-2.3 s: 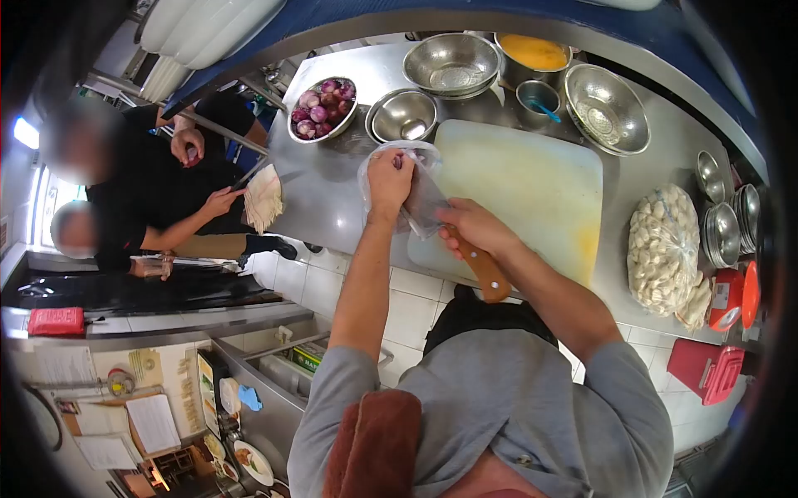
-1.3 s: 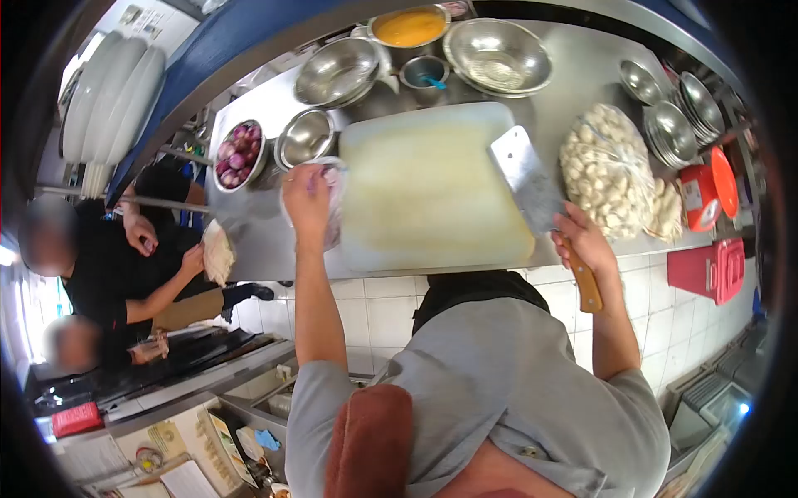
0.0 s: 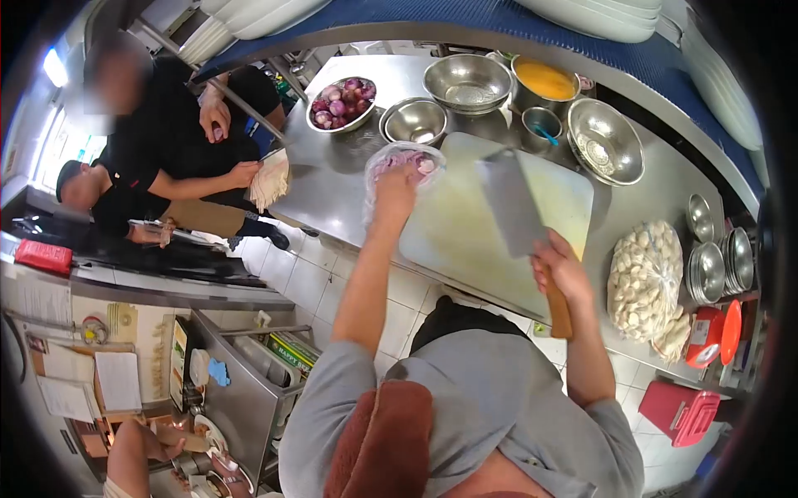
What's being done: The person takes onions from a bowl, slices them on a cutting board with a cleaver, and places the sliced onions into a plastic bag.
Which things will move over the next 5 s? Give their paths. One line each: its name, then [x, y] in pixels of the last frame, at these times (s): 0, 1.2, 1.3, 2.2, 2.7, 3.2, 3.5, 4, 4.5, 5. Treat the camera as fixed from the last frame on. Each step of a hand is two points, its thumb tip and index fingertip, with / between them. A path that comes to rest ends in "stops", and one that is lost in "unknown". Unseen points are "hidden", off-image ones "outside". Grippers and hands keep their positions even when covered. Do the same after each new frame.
cleaver with wooden handle: [521, 227] [528, 193] [529, 196] [521, 196] stops
clear plastic bag of sliced onions: [407, 174] [402, 181] [400, 181] [381, 171] [376, 174] [387, 177] [392, 182] stops
left hand: [412, 181]/[417, 174] [375, 180]/[362, 167] [373, 186]/[358, 177] [341, 186]/[348, 172] [356, 189]/[338, 165] [372, 204]/[363, 175] [351, 183]/[352, 164] [327, 121]/[321, 105] [341, 100]/[335, 94] [348, 105]/[333, 98]
right hand: [537, 244]/[537, 242] [533, 232]/[538, 217] [540, 234]/[542, 214] [400, 122]/[396, 128] [406, 128]/[401, 128] [424, 145]/[414, 134] [432, 173]/[429, 164] [543, 237]/[543, 230] [564, 255]/[565, 249] [565, 257]/[565, 253]

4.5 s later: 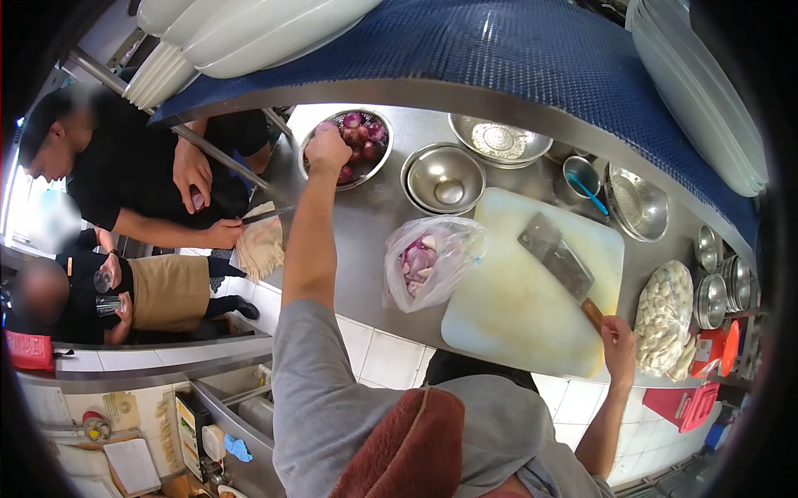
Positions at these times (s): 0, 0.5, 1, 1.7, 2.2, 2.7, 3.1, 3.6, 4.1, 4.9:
dark peeled red onion: hidden hidden hidden [392, 117] [558, 303] [566, 302] [561, 296] [553, 289] [545, 282] [545, 282]
left hand: [345, 145]/[336, 136] [353, 150]/[332, 139] [385, 125]/[380, 120] [400, 125]/[389, 119] [553, 310]/[558, 288] [557, 323]/[571, 303] [555, 304]/[554, 291] [550, 312]/[559, 287] [316, 145]/[323, 142] [365, 110]/[357, 102]

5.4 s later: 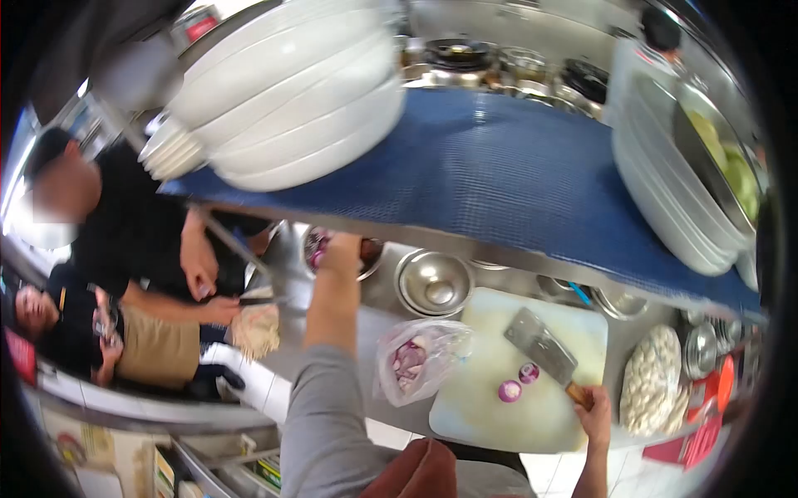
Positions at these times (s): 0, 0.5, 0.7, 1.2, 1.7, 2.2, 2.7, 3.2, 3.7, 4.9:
cleaver with wooden handle: [549, 354] [548, 357] [553, 363] [556, 375] [531, 381] [581, 391] [584, 385] [582, 383] [591, 390] [597, 391]
small peeled red onion with pale top: hidden [410, 289] [472, 382] [482, 380] [486, 366] [496, 362] stops
peeled red onion: hidden [397, 323] [467, 413] [496, 403] [489, 403] [481, 403] [545, 409] [556, 400] [566, 407] [571, 406]
left hand: [361, 209]/[355, 201] [398, 298]/[405, 279] [471, 397]/[471, 381] [518, 397]/[502, 382] [511, 402]/[506, 370] [489, 407]/[479, 386] [546, 419]/[548, 401] [557, 408]/[561, 391] [565, 416]/[572, 404] [571, 414]/[575, 402]
right hand: [577, 409]/[585, 392] [579, 409]/[585, 390] [581, 407]/[585, 387] [575, 420]/[578, 395] [548, 427]/[552, 402] [589, 438]/[595, 414] [594, 419]/[594, 407] [588, 413]/[592, 396] [598, 415]/[596, 403] [606, 411]/[609, 397]

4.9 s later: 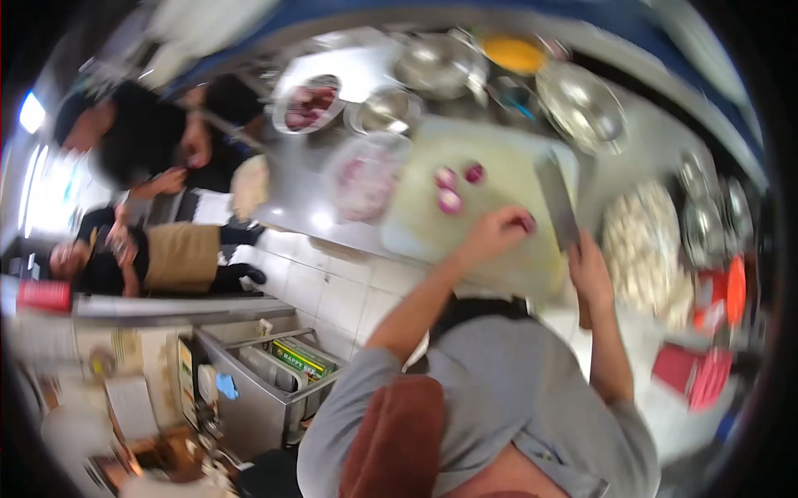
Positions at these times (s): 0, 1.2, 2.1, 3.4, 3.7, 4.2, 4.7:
cleaver with wooden handle: [561, 218] [536, 228] [532, 229] [527, 229] [533, 231] [527, 232] [526, 233]
peeled red onion: [525, 224] [527, 223] [519, 235] stops
left hand: [526, 234]/[530, 221] [519, 230]/[519, 221] [517, 239]/[522, 231] [514, 240]/[515, 233] [521, 236]/[524, 225] [510, 238]/[513, 233] [514, 238]/[518, 235]
right hand: [575, 246]/[579, 232] [560, 280]/[560, 268] [559, 279]/[558, 268] [552, 282]/[552, 271] [555, 267]/[558, 256] [550, 277]/[551, 266] [554, 285]/[553, 271]

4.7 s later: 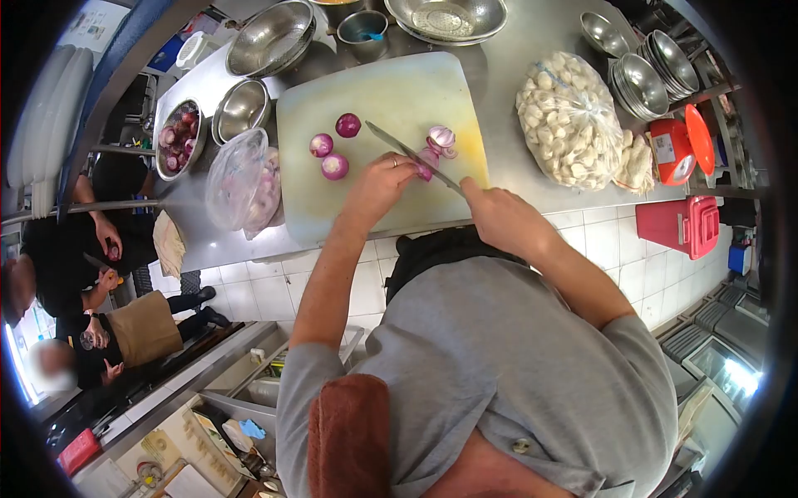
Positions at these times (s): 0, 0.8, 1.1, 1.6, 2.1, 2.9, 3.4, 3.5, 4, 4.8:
cleaver with wooden handle: [424, 164] [420, 162] [419, 161] [424, 162] [415, 161] [451, 182] [435, 171] [428, 173] [418, 170] [413, 170]
peeled red onion: [424, 169] [423, 169] [423, 169] [420, 169] [424, 162] [411, 175] [403, 183] [409, 181] stops
left hand: [416, 174]/[418, 170] [412, 173]/[415, 171] [411, 174]/[415, 171] [408, 177]/[414, 174] [409, 175]/[412, 173] [437, 108]/[435, 96] [400, 189]/[399, 169] [406, 186]/[407, 171] stops
right hand: [481, 206]/[474, 192] [478, 201]/[470, 188] [477, 200]/[469, 187] [469, 198]/[473, 188] [457, 194]/[459, 183] [480, 200]/[482, 193] [478, 207]/[477, 191] [478, 212]/[474, 196] [476, 214]/[464, 194] [469, 212]/[457, 187]

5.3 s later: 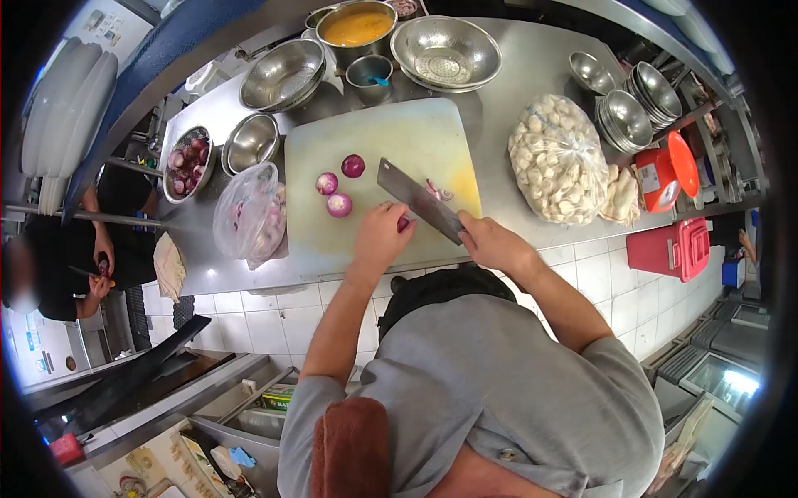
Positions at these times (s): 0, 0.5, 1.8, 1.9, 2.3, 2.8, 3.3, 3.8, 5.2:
cleaver with wooden handle: [426, 207] [415, 214] [410, 215] [411, 215] [414, 216] [414, 202] [424, 208] [408, 223] [399, 221]
peeled red onion with pale top: [338, 204] [338, 204] [338, 204] [338, 204] [338, 204] [338, 204] [390, 221] [391, 223] [393, 227]
peeled red onion: [404, 223] [408, 224] [406, 223] [407, 223] [407, 223] [425, 198] stops
left hand: [413, 224]/[411, 217] [403, 222]/[406, 217] [399, 223]/[402, 221] [399, 223]/[402, 221] [398, 223]/[401, 220] [394, 226]/[397, 220] [401, 235]/[388, 210] [391, 234]/[389, 222] [390, 235]/[393, 225]
right hand: [464, 235]/[466, 223] [469, 255]/[459, 239] [459, 248]/[449, 231] [464, 254]/[453, 237] [465, 253]/[459, 234] [457, 236]/[453, 219] [461, 234]/[460, 218] [470, 257]/[463, 243] [457, 252]/[449, 240]

